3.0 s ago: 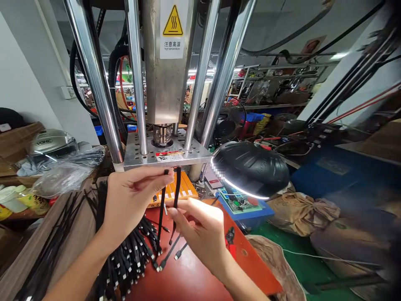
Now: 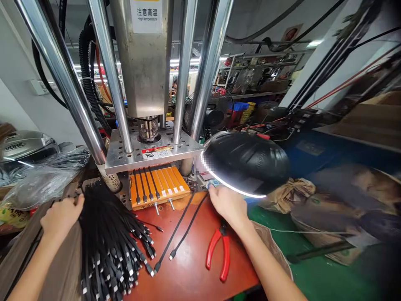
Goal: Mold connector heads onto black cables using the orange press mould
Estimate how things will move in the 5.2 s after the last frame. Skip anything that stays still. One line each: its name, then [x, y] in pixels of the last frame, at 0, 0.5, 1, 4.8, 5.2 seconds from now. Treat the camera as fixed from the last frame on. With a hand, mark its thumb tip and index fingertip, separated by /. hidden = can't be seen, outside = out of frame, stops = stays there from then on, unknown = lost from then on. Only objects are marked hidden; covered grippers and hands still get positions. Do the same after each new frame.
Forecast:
black flat cable: [190, 224] [196, 230] [205, 245] [162, 183] [162, 183]
black flat cable: [176, 228] [176, 228] [176, 228] [188, 234] [157, 237]
right hand: [207, 186]/[208, 192] [209, 193]/[209, 197] [183, 204]/[180, 213] [194, 199]/[193, 211] [155, 225]/[157, 242]

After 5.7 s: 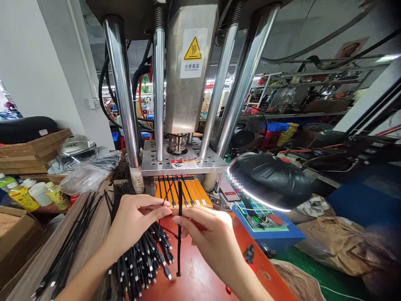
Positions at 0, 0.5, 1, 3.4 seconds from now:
black flat cable: [180, 224] [185, 210] [199, 197] hidden
black flat cable: [161, 209] [178, 201] [190, 217] hidden
left hand: [171, 208]/[172, 208] [197, 188]/[190, 197] [199, 186]/[199, 188] unknown
right hand: [177, 212]/[178, 226] [184, 219]/[182, 229] [199, 202]/[203, 215] unknown

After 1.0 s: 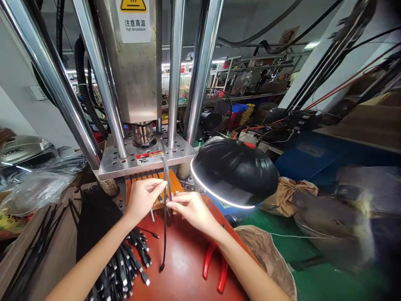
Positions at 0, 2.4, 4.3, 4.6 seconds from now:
black flat cable: [165, 213] hidden [168, 192] hidden

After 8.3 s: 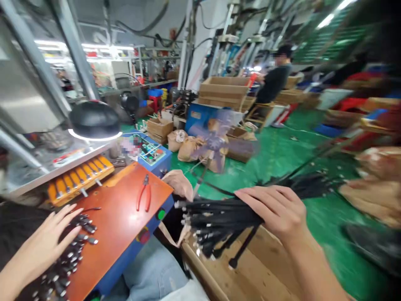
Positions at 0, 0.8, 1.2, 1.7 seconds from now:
bundle of black cables: [251, 209] [111, 214] [113, 212] [105, 214]
right hand: [252, 201]/[234, 194] [108, 199]/[102, 199] [139, 187]/[128, 182] [115, 214]/[112, 207]

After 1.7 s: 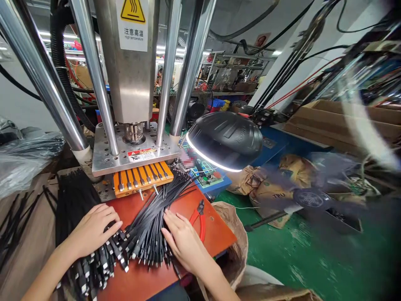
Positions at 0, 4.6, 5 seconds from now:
black flat cable: hidden [66, 170] [95, 197]
black flat cable: hidden [123, 184] [113, 200]
left hand: [121, 223]/[117, 228] [60, 197]/[77, 188] [98, 209]/[101, 202]
right hand: [165, 230]/[161, 216] [107, 202]/[117, 198] [102, 199]/[102, 201]

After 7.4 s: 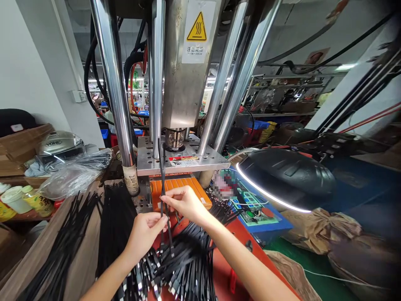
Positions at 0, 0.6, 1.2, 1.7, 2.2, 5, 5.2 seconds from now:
black flat cable: [162, 201] [160, 189] [158, 182] [159, 195] [159, 190] stops
black flat cable: [166, 201] [164, 191] [163, 182] [164, 195] [165, 190] stops
left hand: [169, 216]/[170, 226] [158, 211]/[165, 200] [168, 203]/[162, 189] [161, 170]/[156, 171] [118, 192]/[109, 199] unknown
right hand: [160, 194]/[162, 203] [162, 175]/[161, 176] [164, 199]/[160, 188] [159, 173]/[160, 170] [231, 226]/[239, 241] [174, 173]/[172, 175] [177, 189]/[174, 189]

